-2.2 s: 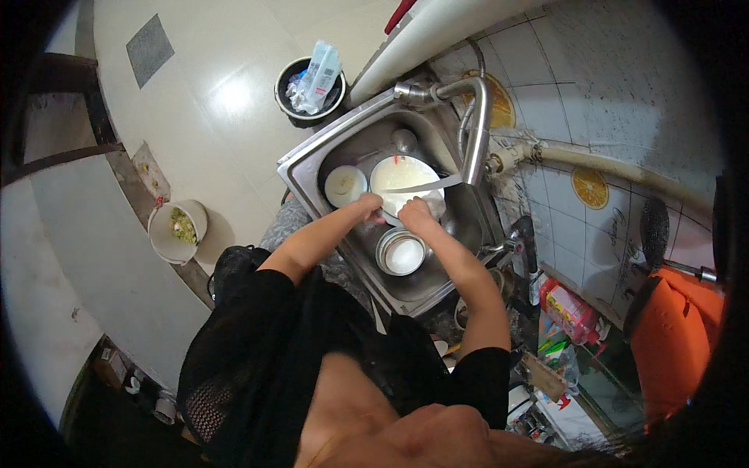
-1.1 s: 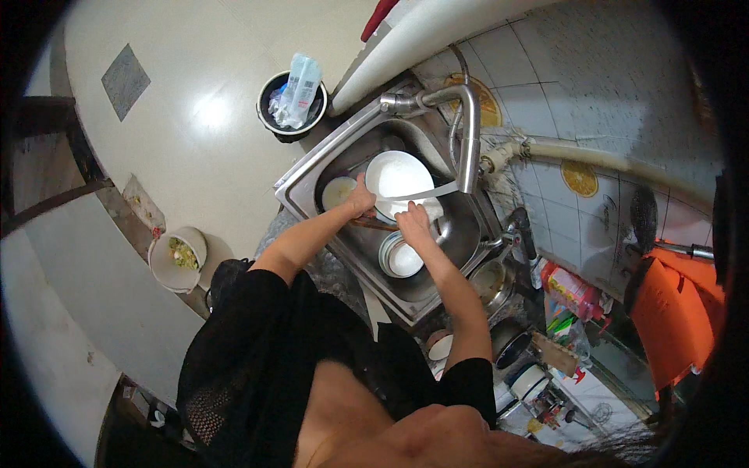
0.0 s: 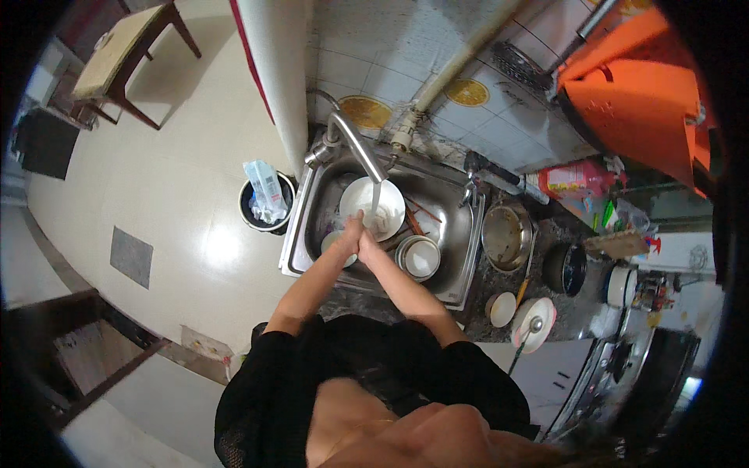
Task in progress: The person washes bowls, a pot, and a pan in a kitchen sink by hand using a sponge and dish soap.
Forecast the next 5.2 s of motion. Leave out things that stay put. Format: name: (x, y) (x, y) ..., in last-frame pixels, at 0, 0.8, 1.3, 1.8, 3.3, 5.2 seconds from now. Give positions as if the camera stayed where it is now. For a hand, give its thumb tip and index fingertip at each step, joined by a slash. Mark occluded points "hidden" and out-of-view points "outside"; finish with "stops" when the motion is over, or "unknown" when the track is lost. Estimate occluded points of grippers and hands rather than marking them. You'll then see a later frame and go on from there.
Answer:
white dishcloth: (374, 222) (377, 238) (383, 246) (390, 247) (564, 238) (395, 218)
left hand: (360, 212)/(359, 216) (366, 222)/(370, 233) (382, 220)/(383, 220) (388, 219)/(376, 211) (570, 201)/(582, 192) (285, 373)/(285, 371)
right hand: (357, 221)/(348, 221) (375, 240)/(378, 236) (398, 239)/(397, 243) (401, 268)/(405, 264) (565, 232)/(566, 219) (406, 200)/(394, 198)

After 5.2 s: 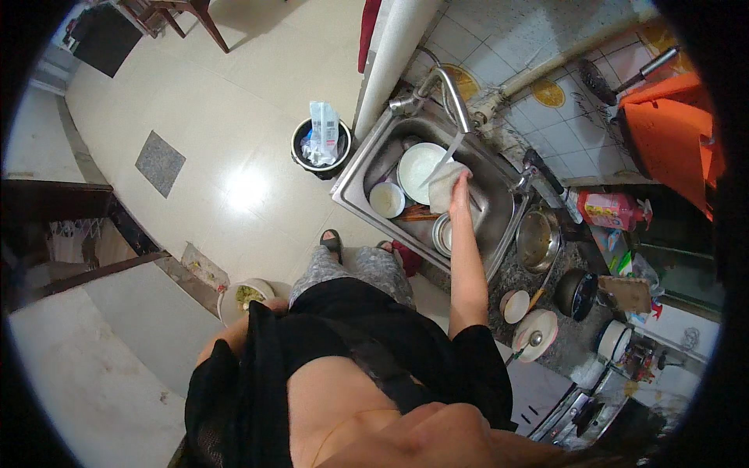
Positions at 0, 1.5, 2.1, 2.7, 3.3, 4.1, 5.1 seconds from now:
white dishcloth: (445, 186) (407, 210) (431, 183) (395, 215) (399, 209) (395, 197) (395, 192)
small blue-patterned bowl: (387, 200) (377, 206) (384, 203) (397, 187) (392, 201) (386, 192) (387, 175)
left hand: (287, 309)/(288, 308) (371, 201)/(368, 197) (375, 199)/(379, 182) (406, 185)/(399, 164) (406, 186)/(393, 186) (394, 178)/(391, 180) (382, 173)/(386, 165)
right hand: (460, 172)/(448, 168) (404, 203)/(406, 188) (427, 186)/(431, 170) (394, 213)/(393, 206) (395, 213)/(401, 194) (396, 200)/(397, 186) (392, 197)/(398, 196)

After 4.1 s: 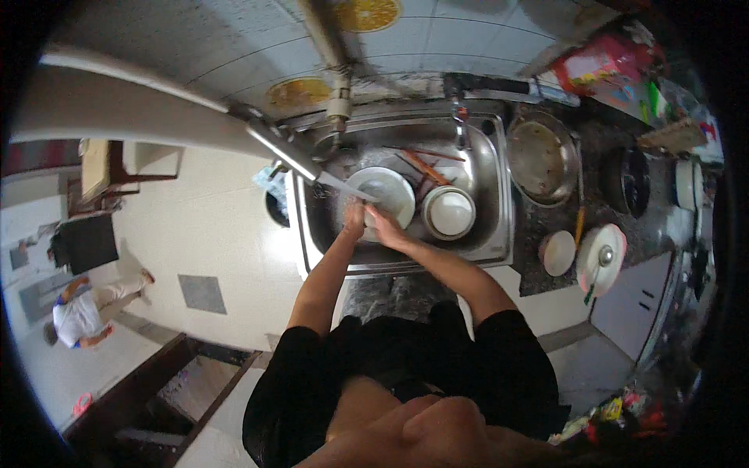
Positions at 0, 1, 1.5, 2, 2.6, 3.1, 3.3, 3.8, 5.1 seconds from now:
white dishcloth: (371, 219) (373, 204) (388, 208) (387, 211) (380, 210) (374, 207) (373, 208) (380, 210) (378, 212)
small blue-patterned bowl: (364, 215) (350, 207) (366, 204) (377, 219) (361, 203) (364, 201) (367, 203) (369, 212) (357, 186)
left hand: (359, 200)/(361, 199) (341, 210)/(340, 198) (363, 210)/(369, 212) (363, 229)/(367, 229) (350, 215)/(349, 211) (260, 167)/(269, 167) (269, 156)/(280, 155) (365, 205)/(354, 192) (354, 184)/(350, 169)
right hand: (374, 221)/(366, 207) (375, 211)/(381, 205) (364, 230)/(371, 215) (388, 184)/(376, 190) (369, 211)/(366, 195) (368, 219)/(375, 218) (365, 220)/(369, 218) (377, 216)/(379, 208) (377, 210)/(375, 202)

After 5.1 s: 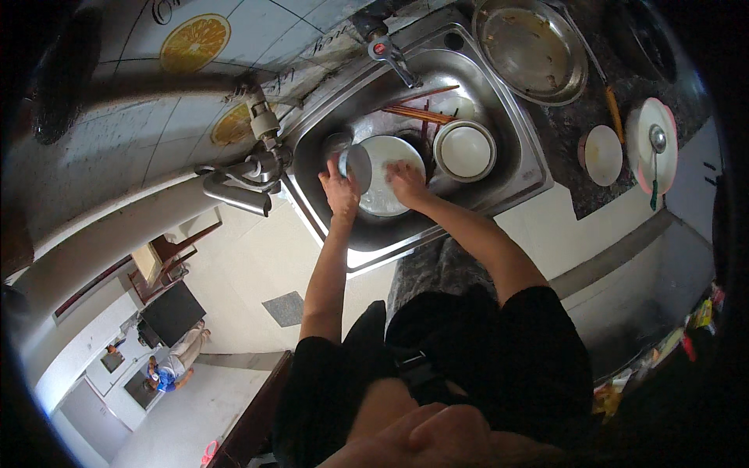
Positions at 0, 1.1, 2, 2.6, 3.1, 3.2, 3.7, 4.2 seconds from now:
white dishcloth: (394, 180) (398, 202) (381, 177) (381, 177) (381, 177) (381, 177) (381, 177) (387, 183)
small blue-patterned bowl: (355, 170) (377, 179) (438, 98) (428, 94) (438, 97) stops
small pink and white bowl: (466, 151) (466, 151) (466, 151) (466, 151) (466, 151) (466, 151) (461, 153) (351, 185)
bunch of wooden chopsticks: (419, 113) (419, 113) (399, 125) (380, 114) (351, 142) (363, 136) (374, 120) (374, 120)
left hand: (351, 169)/(341, 156) (383, 195)/(387, 193) (409, 132)/(404, 113) (370, 124)/(372, 109) (328, 167)/(323, 156) (333, 165)/(329, 151) (392, 200)/(389, 187) (356, 176)/(339, 166)
right hand: (391, 180)/(386, 173) (386, 178)/(378, 186) (451, 119)/(443, 120) (436, 109)/(434, 104) (468, 131)/(465, 122) (472, 130)/(468, 120) (477, 136)/(473, 125) (392, 180)/(391, 174)

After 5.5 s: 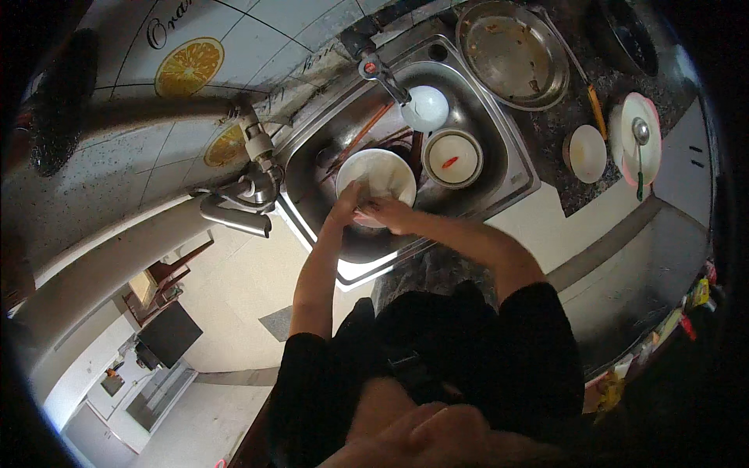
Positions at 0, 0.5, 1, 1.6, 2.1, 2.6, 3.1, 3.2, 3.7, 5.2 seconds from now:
white dishcloth: (378, 193) (369, 202) (365, 200) (390, 204) (379, 191) (379, 191) (379, 191) (379, 191) (379, 191) hidden
small pink and white bowl: (367, 209) (358, 183) (344, 187) (374, 206) (409, 114) (424, 108) stops
ribbed white bowl: (452, 158) (452, 158) (452, 158) (452, 158) (452, 158) (452, 158) (452, 158) (452, 158) (452, 158) (382, 190)
red food scrap: (449, 163) (449, 163) (449, 163) (449, 163) (452, 165) (454, 167) (457, 169) (449, 164) (405, 194) hidden
left hand: (362, 183)/(373, 186) (344, 178)/(338, 165) (353, 203)/(353, 194) (371, 214)/(380, 218) (400, 133)/(389, 125) (417, 140)/(406, 137) (417, 191)/(411, 184) (414, 206)/(407, 197) (404, 273)/(382, 264) (374, 200)/(358, 191)
right hand: (381, 220)/(361, 210) (383, 201)/(370, 195) (377, 218)/(360, 203) (377, 173)/(370, 178) (434, 168)/(437, 164) (445, 185)/(443, 178) (451, 174)/(449, 171) (444, 154)/(441, 154) (393, 199)/(388, 199) (383, 217)/(381, 214)

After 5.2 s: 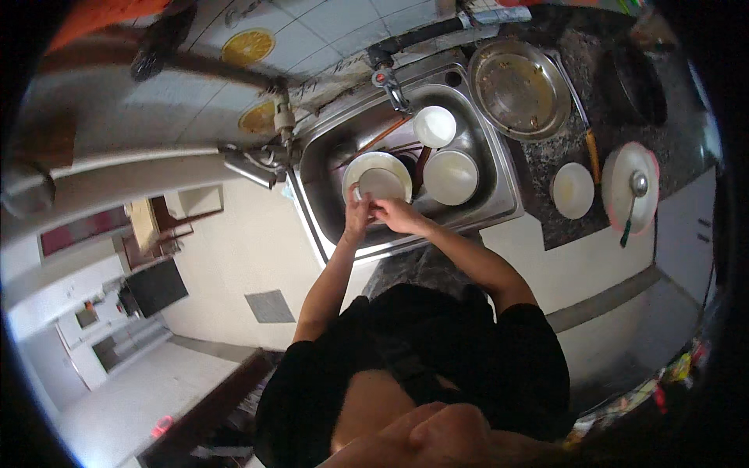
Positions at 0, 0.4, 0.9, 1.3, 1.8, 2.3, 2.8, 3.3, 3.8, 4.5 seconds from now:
white dishcloth: hidden (383, 201) (383, 186) (371, 195) (372, 179) (381, 199) (354, 173) (400, 200) (401, 198) hidden
ribbed white bowl: (380, 188) (363, 175) (370, 188) (365, 196) (360, 189) (344, 169) (345, 182) (385, 184) (427, 125) (434, 124)
medium white bowl: (451, 177) (451, 177) (451, 177) (451, 177) (451, 177) (451, 177) (451, 177) (451, 177) (448, 178) (413, 183)
left hand: (371, 195)/(361, 185) (373, 188)/(366, 166) (375, 178)/(365, 174) (363, 178)/(366, 182) (355, 185)/(355, 171) (331, 179)/(326, 165) (355, 189)/(365, 186) (373, 195)/(375, 184) (413, 141)/(409, 125) (391, 178)/(394, 180)
right hand: (375, 211)/(374, 208) (376, 201)/(376, 193) (377, 191)/(379, 191) (378, 217)/(368, 201) (371, 205)/(361, 191) (384, 208)/(385, 200) (340, 206)/(334, 191) (402, 164)/(388, 170) (432, 208)/(434, 207) (396, 209)/(396, 202)

